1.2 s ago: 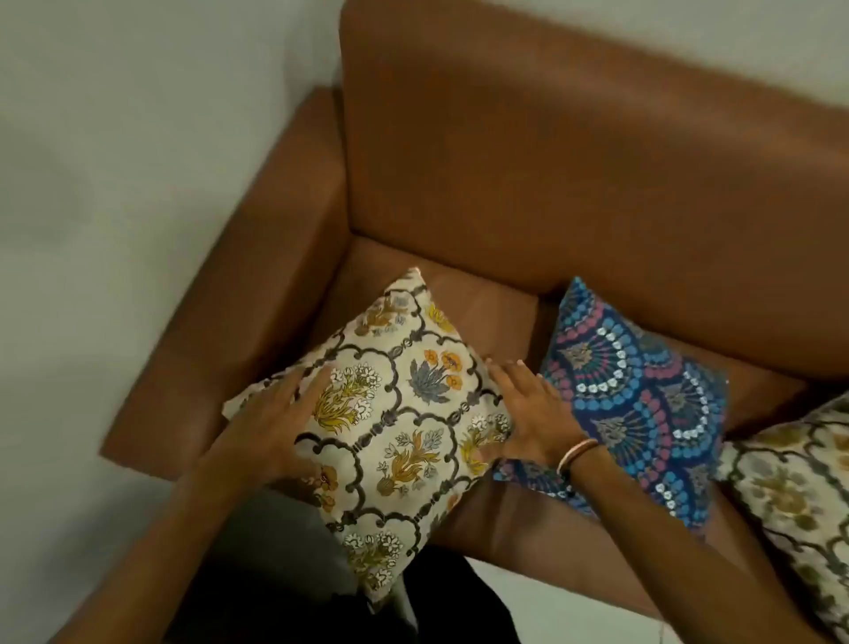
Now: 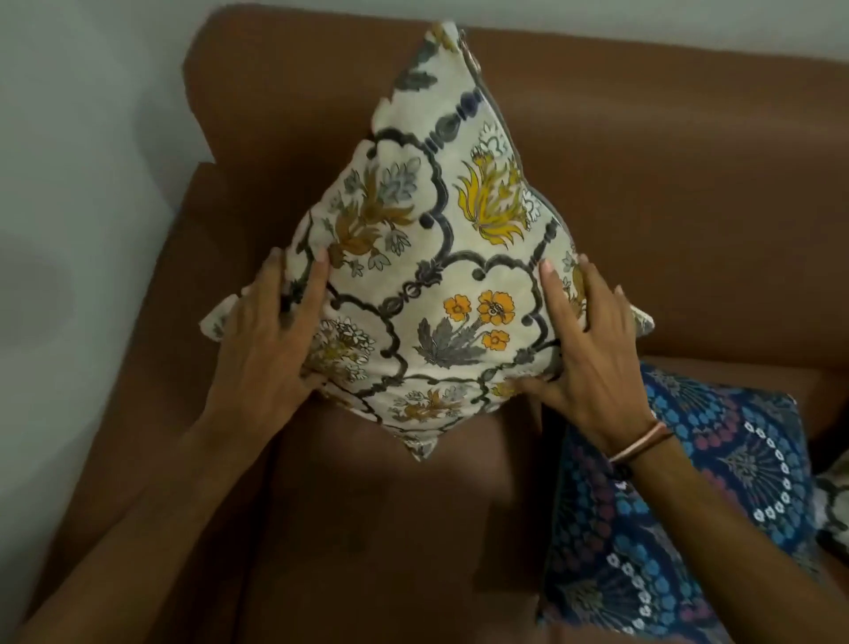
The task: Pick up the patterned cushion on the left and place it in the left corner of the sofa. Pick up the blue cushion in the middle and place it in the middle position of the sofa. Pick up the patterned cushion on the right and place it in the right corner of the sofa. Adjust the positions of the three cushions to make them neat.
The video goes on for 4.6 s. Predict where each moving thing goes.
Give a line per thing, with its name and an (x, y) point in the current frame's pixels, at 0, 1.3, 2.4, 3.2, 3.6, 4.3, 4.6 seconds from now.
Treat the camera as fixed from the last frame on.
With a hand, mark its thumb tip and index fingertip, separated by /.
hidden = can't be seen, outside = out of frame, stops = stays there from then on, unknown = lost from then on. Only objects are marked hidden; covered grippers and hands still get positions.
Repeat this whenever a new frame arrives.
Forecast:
cream floral patterned cushion: (427, 279) (351, 299) stops
blue fan-patterned cushion: (690, 498) (749, 520) (810, 359) (810, 359) (810, 356) outside outside
cream floral patterned cushion: (836, 505) (836, 505) (830, 531) outside outside outside outside
left hand: (331, 385)/(316, 255) (650, 571)/(623, 452) outside outside outside outside outside
right hand: (494, 373)/(552, 260) outside outside outside outside outside outside

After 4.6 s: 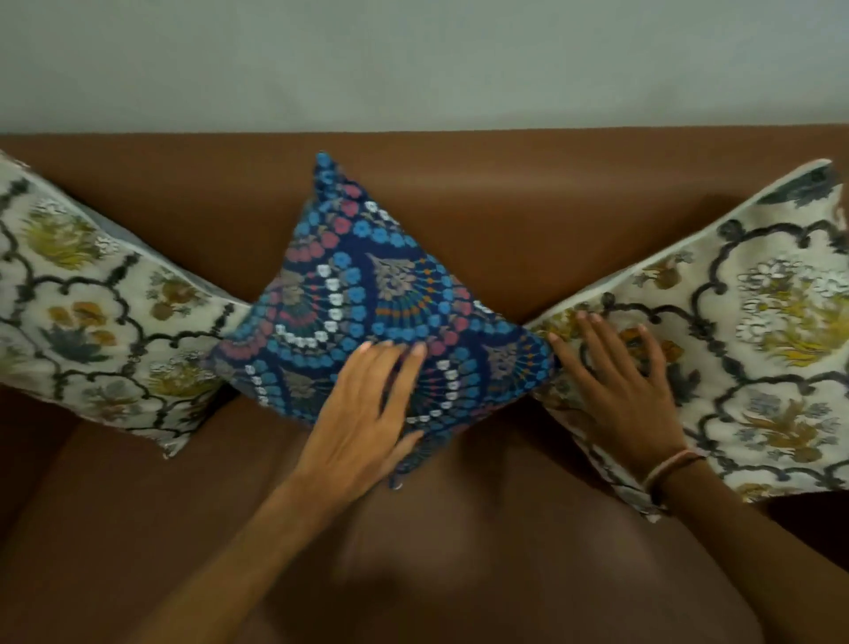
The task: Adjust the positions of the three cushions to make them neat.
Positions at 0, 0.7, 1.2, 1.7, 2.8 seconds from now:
cream floral patterned cushion: (90, 319) (90, 319) (90, 319) (90, 319) (153, 320)
blue fan-patterned cushion: (371, 325) (358, 329) (361, 329) (342, 339) (263, 334)
cream floral patterned cushion: (727, 352) (712, 377) stops
left hand: (416, 425)/(409, 341) (266, 383)/(252, 298) (267, 372)/(260, 290) (221, 416)/(199, 311) (102, 350)/(52, 244)
right hand: (560, 392)/(565, 329) (526, 390)/(528, 325) (524, 389)/(530, 335) (411, 417)/(477, 318) (276, 374)/(301, 287)

